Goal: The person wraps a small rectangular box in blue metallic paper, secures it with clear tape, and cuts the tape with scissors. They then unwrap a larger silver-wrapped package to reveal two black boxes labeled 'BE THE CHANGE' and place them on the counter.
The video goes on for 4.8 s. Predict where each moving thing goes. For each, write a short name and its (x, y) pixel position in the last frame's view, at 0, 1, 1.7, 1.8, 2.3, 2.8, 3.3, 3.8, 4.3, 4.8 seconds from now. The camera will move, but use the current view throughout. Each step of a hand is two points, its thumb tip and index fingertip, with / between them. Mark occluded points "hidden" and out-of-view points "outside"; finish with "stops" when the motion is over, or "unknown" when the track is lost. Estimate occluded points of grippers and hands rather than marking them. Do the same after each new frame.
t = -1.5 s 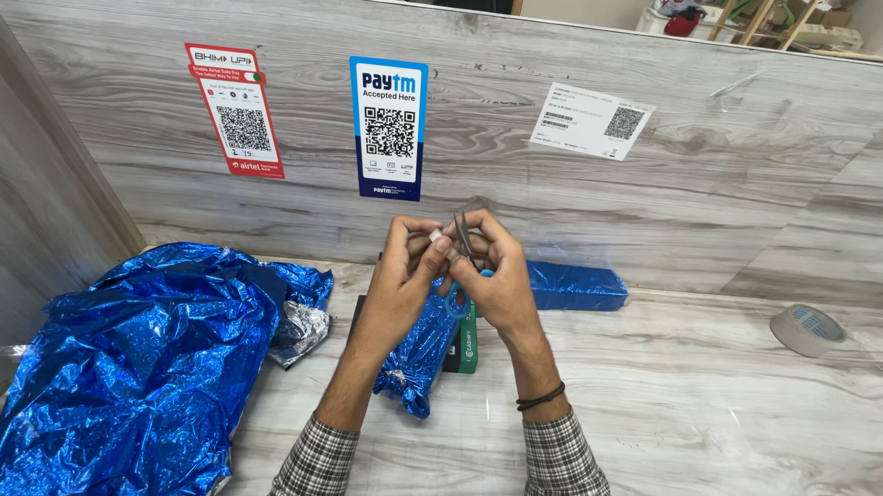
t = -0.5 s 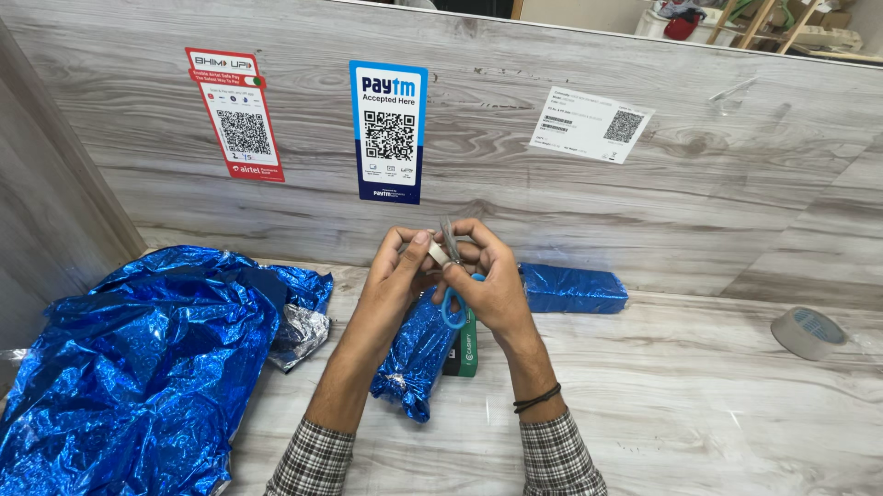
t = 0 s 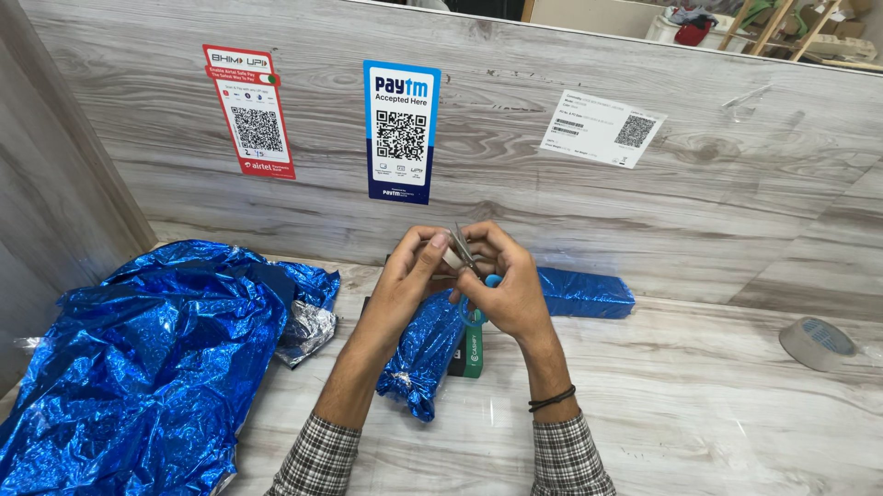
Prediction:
left hand: (436, 240)/(454, 243) (419, 231)/(454, 258) (453, 247)/(458, 249) (448, 247)/(453, 252) (426, 230)/(455, 260) (426, 229)/(455, 267) (439, 239)/(456, 244) (432, 236)/(459, 249) (445, 240)/(458, 255) (439, 232)/(453, 265)

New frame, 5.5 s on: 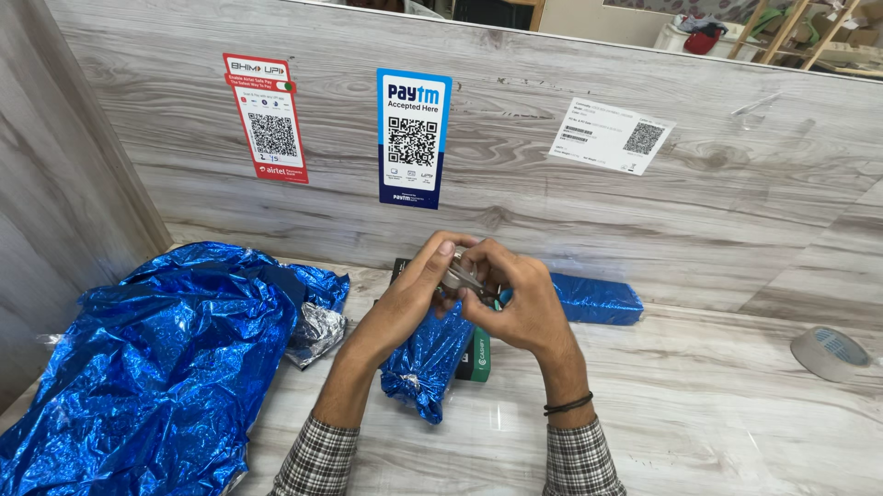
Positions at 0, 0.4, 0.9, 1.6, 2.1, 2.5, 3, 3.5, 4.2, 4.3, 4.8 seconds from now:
small clear tape roll: (454, 269) (448, 267) (447, 268) (450, 270) (463, 271) (460, 270) (467, 273) (468, 274) (462, 262) (463, 252) (463, 253)
blue-handled scissors: (480, 291) (472, 289) (472, 288) (474, 287) (488, 280) (494, 282) (495, 282) (498, 280) (496, 282) (498, 276) (507, 275)
left hand: (442, 247)/(474, 258) (433, 238)/(467, 262) (430, 238)/(465, 264) (434, 238)/(465, 265) (450, 250)/(463, 277) (434, 241)/(454, 288) (456, 251)/(465, 276) (450, 249)/(464, 275) (434, 238)/(475, 262) (434, 240)/(475, 249) (470, 263)/(456, 234)
right hand: (465, 291)/(466, 264) (460, 295)/(453, 271) (458, 294)/(449, 278) (465, 296)/(453, 277) (471, 276)/(459, 264) (471, 278)/(458, 287) (474, 282)/(461, 271) (475, 283)/(464, 279) (467, 272)/(465, 260) (476, 263)/(485, 237) (488, 259)/(469, 252)

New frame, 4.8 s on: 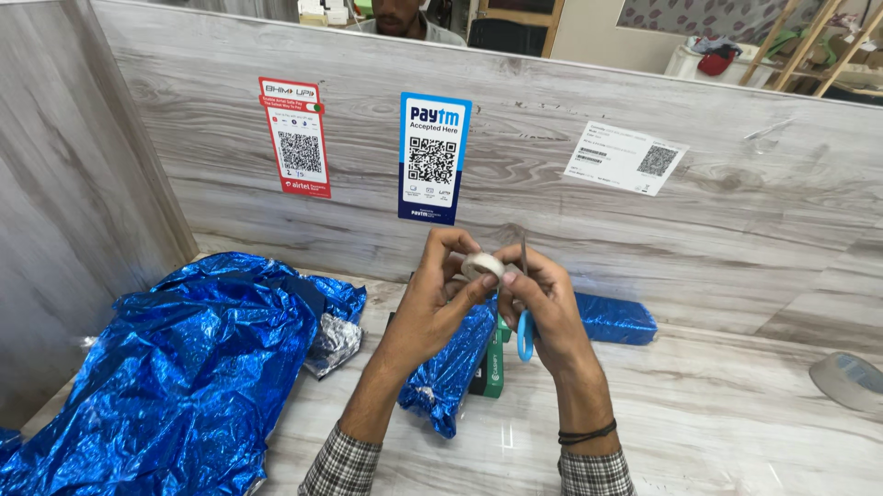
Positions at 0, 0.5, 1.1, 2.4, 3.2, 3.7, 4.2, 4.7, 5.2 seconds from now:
small clear tape roll: (481, 267) (475, 269) (477, 272) (483, 275) (469, 270) (455, 279) (466, 280) (462, 271) (464, 269)
left hand: (489, 276)/(475, 249) (479, 263)/(471, 255) (470, 257)/(470, 252) (475, 258)/(473, 254) (452, 249)/(462, 254) (455, 244)/(461, 255) (469, 256)/(480, 261) (456, 254)/(467, 252) (453, 255)/(464, 251)
right hand: (506, 273)/(487, 267) (485, 284)/(474, 273) (487, 284)/(476, 274) (485, 286)/(477, 283) (488, 281)/(480, 264) (474, 291)/(480, 270) (487, 276)/(494, 264) (498, 261)/(496, 268) (485, 270)/(497, 259)

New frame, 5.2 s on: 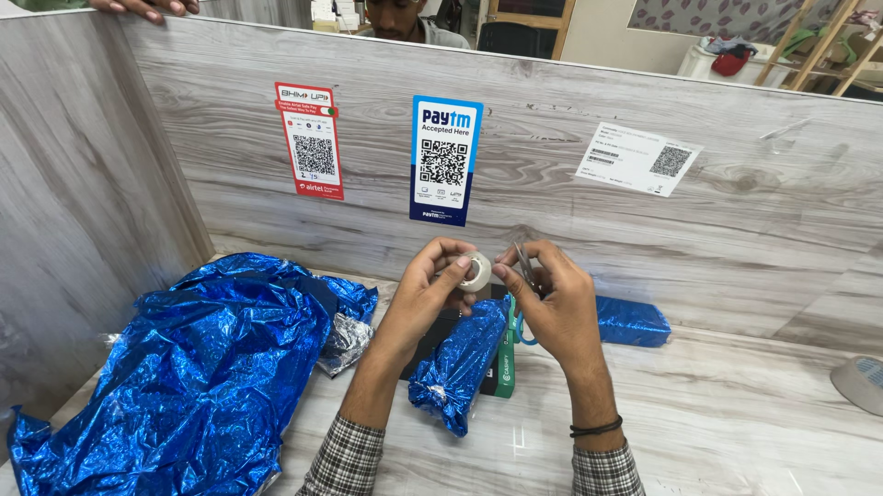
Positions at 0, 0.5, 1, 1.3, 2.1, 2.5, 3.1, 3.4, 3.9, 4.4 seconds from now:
small clear tape roll: (475, 271) (506, 296) (507, 308) (508, 309) (533, 288) (506, 323) (499, 331) (486, 335) (488, 337) (492, 343)
blue-handled scissors: (528, 282) (538, 284) (540, 291) (536, 299) (566, 280) (531, 301) (520, 302) (506, 304) (508, 311) (511, 314)
blue foil-wrapped box with crumpled end: (457, 364) (457, 364) (461, 369) (464, 389) (465, 318) (467, 312) (466, 320) (459, 327) stops
left hand: (464, 258)/(475, 254) (468, 286)/(457, 286) (495, 345)/(457, 329) (499, 377)/(482, 346) (485, 303)/(461, 251) (496, 303)/(472, 264) (473, 305)/(488, 251) (472, 288)/(484, 256) (479, 292)/(491, 269) (484, 295)/(491, 269)
right hand: (495, 273)/(507, 262) (508, 271)/(521, 264) (513, 281)/(525, 273) (510, 291)/(522, 282) (541, 270)/(538, 256) (506, 297)/(499, 256) (499, 300)/(491, 270) (488, 307)/(481, 280) (484, 311)/(477, 289) (490, 323)/(480, 286)

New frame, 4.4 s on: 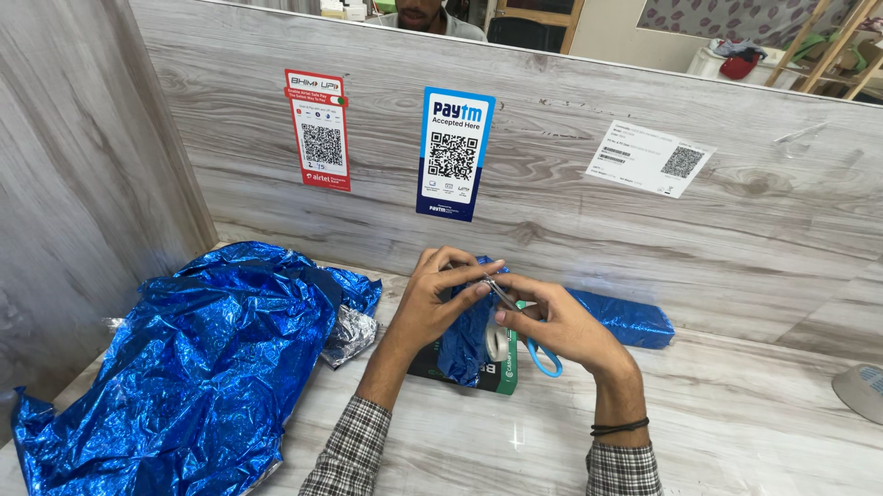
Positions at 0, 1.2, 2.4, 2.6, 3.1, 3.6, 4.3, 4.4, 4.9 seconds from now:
small clear tape roll: (497, 340) (504, 334) (508, 316) (510, 316) (511, 319) (516, 317) stops
blue-handled scissors: (517, 311) (530, 316) (526, 291) (527, 291) (528, 289) (527, 286) (532, 286) (532, 284) (544, 281)
blue foil-wrapped box with crumpled end: (465, 328) (469, 322) (475, 330) (476, 331) (478, 332) (479, 331) (479, 333) (478, 331) (486, 326)
left hand: (490, 292)/(498, 266) (476, 288)/(482, 258) (491, 286)/(493, 281) (492, 294)/(494, 284) (494, 288)/(483, 281) (495, 292)/(492, 288) (500, 303)/(497, 281) (500, 305)/(502, 280) (502, 320)/(503, 280)
right hand: (496, 320)/(486, 282) (502, 317)/(493, 264) (499, 293)/(508, 244) (501, 292)/(511, 244) (500, 292)/(509, 248) (500, 285)/(508, 250) (503, 284)/(520, 249) (506, 283)/(524, 251) (525, 258)/(535, 253)

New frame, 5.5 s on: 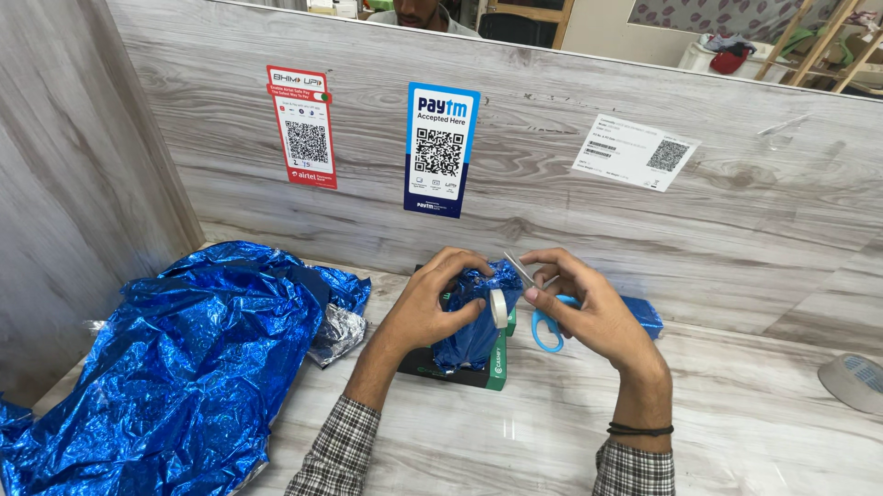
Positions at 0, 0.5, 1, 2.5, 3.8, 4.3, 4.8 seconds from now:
small clear tape roll: (498, 309) (475, 296) (483, 302) (475, 316) (478, 323) stops
blue-handled scissors: (537, 291) (536, 291) (541, 298) (506, 319) (513, 301) (504, 298) (510, 304)
left hand: (479, 307)/(488, 272) (466, 295)/(471, 265) (492, 301)/(476, 268) (474, 272)/(468, 264) (489, 329)/(474, 263) stops
right hand: (526, 297)/(525, 264) (526, 295)/(525, 283) (532, 304)/(531, 290) (477, 332)/(490, 319) (508, 312)/(503, 298) (496, 310)/(497, 296) (496, 315)/(498, 299)

